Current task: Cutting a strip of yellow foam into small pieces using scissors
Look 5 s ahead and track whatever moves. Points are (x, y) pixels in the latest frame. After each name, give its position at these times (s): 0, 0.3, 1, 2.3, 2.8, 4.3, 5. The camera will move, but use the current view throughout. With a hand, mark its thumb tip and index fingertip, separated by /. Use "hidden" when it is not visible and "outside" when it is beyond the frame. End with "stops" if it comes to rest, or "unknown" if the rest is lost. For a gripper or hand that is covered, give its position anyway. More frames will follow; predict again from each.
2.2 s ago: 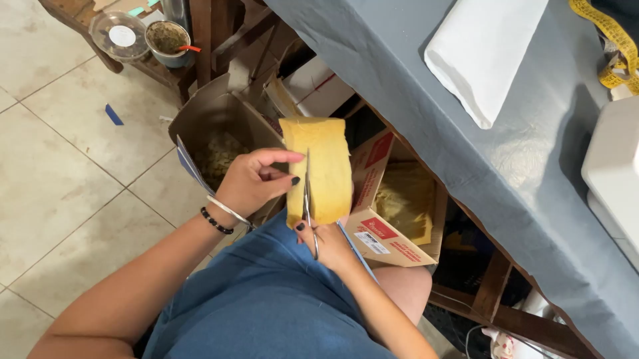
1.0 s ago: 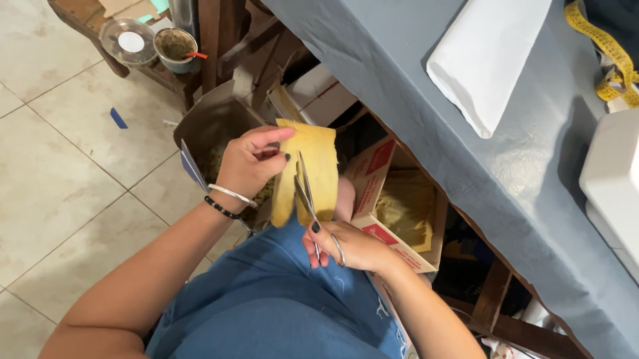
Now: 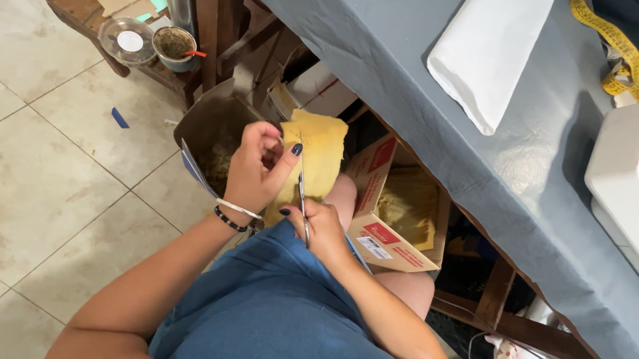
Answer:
metal scissors: (303, 197) (297, 200) (300, 189) (296, 182) (396, 261) (351, 237) (256, 189)
yellow foam sheet: (315, 160) (311, 163) (310, 153) (276, 152) (329, 187) (394, 220) (394, 220)
yellow foam strip: hidden hidden hidden hidden hidden (307, 186) (210, 171)
left hand: (296, 149)/(273, 135) (283, 148)/(279, 148) (300, 170)/(284, 154) (260, 173)/(274, 133) (336, 202)/(366, 172) (298, 200)/(305, 175) (210, 173)/(221, 161)
right hand: (283, 206)/(294, 227) (284, 216)/(294, 229) (284, 203)/(294, 228) (289, 203)/(292, 227) (381, 283)/(372, 273) (341, 269)/(339, 258) (244, 207)/(255, 215)

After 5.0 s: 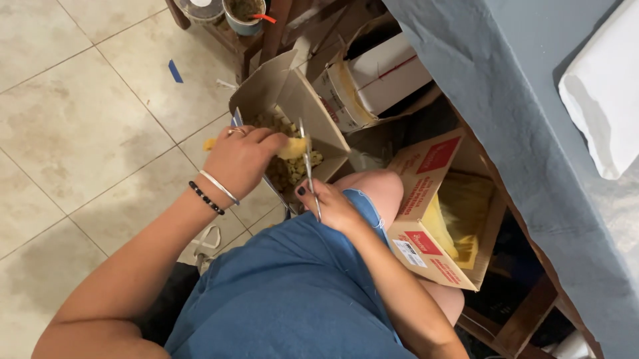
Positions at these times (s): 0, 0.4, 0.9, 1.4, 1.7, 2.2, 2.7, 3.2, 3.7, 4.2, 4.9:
yellow foam strip: (270, 148) (259, 137) (277, 146) (280, 147) (276, 144) (280, 146) (278, 134) (280, 148) (289, 144) (283, 140) (288, 147)
left hand: (269, 149)/(282, 140) (259, 138)/(269, 133) (278, 151)/(288, 140) (283, 150)/(295, 142) (276, 151)/(288, 137) (285, 152)/(294, 138) (278, 144)/(284, 127) (272, 162)/(276, 138) (278, 153)/(292, 140) (272, 149)/(280, 132) (278, 155)/(286, 139)

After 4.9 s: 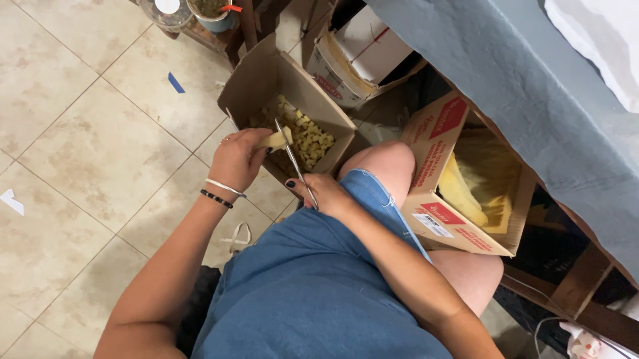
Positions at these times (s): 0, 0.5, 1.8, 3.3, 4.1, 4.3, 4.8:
left hand: (265, 150)/(270, 132) (277, 155)/(282, 139) (264, 148)/(266, 133) (268, 144)/(268, 136) (268, 147)/(270, 139) (268, 153)/(270, 146) (268, 143)/(267, 139)
right hand: (288, 180)/(304, 200) (288, 189)/(298, 202) (289, 183)/(304, 201) (286, 196)/(299, 199) stops

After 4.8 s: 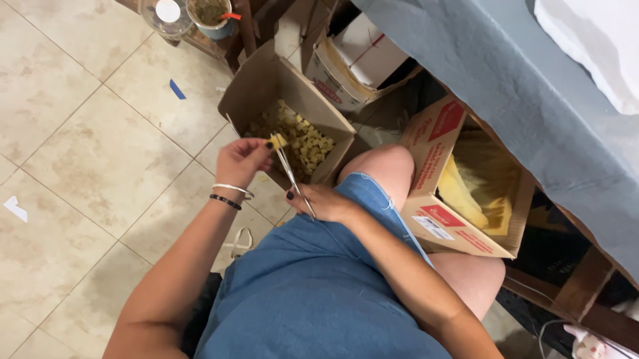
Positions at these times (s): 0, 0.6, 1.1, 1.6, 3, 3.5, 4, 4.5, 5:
metal scissors: (291, 176) (290, 171) (411, 209) (533, 337) (415, 264) (339, 230) (334, 215) (320, 217) (319, 217)
yellow foam sheet: (460, 197) (460, 197) (460, 197) (465, 197) (386, 175) (298, 158) (293, 157) (281, 171) (277, 172)
left hand: (267, 148)/(267, 144) (273, 152)/(271, 151) (291, 146)/(294, 124) (472, 202)/(442, 189) (380, 239)/(402, 202) (323, 210)/(327, 183) (320, 211)/(324, 177) (295, 185)/(281, 155) (281, 175)/(276, 157)
right hand: (288, 198)/(298, 206) (287, 190)/(306, 208) (401, 236)/(390, 233) (536, 355)/(480, 326) (402, 293)/(416, 280) (318, 253)/(340, 234) (316, 242)/(335, 239) (304, 245)/(327, 239) (308, 246)/(321, 224)

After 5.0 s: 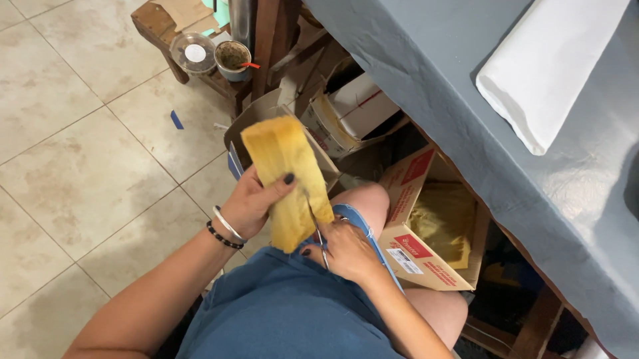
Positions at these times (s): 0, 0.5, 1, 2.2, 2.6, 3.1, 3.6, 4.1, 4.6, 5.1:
metal scissors: (316, 225) (314, 220) (316, 227) (328, 242) (336, 237) (323, 224) (324, 218) (317, 221) stops
yellow foam sheet: (288, 179) (293, 188) (291, 188) (255, 150) (268, 140) (283, 151) (285, 152) (282, 170) (273, 167) (270, 169)
left hand: (297, 175)/(293, 163) (306, 186)/(301, 169) (297, 182)/(284, 147) (251, 138)/(242, 111) (285, 167)/(291, 163) (304, 188)/(305, 200) (279, 187)/(267, 147) (305, 198)/(299, 177) (296, 196)/(293, 166) (291, 197)/(298, 163)
right hand: (304, 249)/(316, 233) (306, 240)/(322, 245) (293, 240)/(314, 234) (320, 276)/(330, 270) (334, 271)/(333, 270) (311, 252)/(323, 253) (309, 236)/(327, 242) (302, 245)/(317, 242) (300, 240)/(317, 246) (308, 247)/(313, 258)

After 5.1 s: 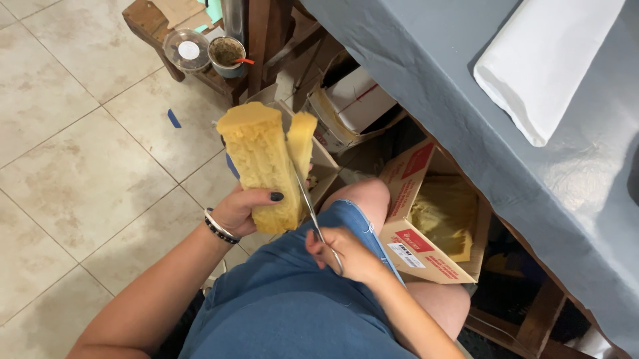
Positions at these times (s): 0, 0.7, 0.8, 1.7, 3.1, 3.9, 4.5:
metal scissors: (313, 214) (420, 278) (449, 303) (486, 349) (452, 256) (441, 233) (418, 253)
yellow foam sheet: (262, 168) (353, 194) (398, 214) (404, 217) (432, 197) (426, 207) (437, 215)
yellow foam strip: hidden hidden hidden hidden (391, 207) (415, 242) (369, 196)
left hand: (286, 195)/(293, 160) (340, 218)/(354, 179) (372, 229)/(400, 198) (428, 217)/(427, 214) (390, 201)/(403, 195) (405, 242)/(413, 242) (339, 206)/(343, 209)
right hand: (306, 244)/(311, 255) (414, 308)/(403, 295) (444, 334)/(424, 315) (469, 349)/(455, 336) (433, 255)/(450, 244) (432, 241)/(439, 233) (406, 262)/(399, 253)

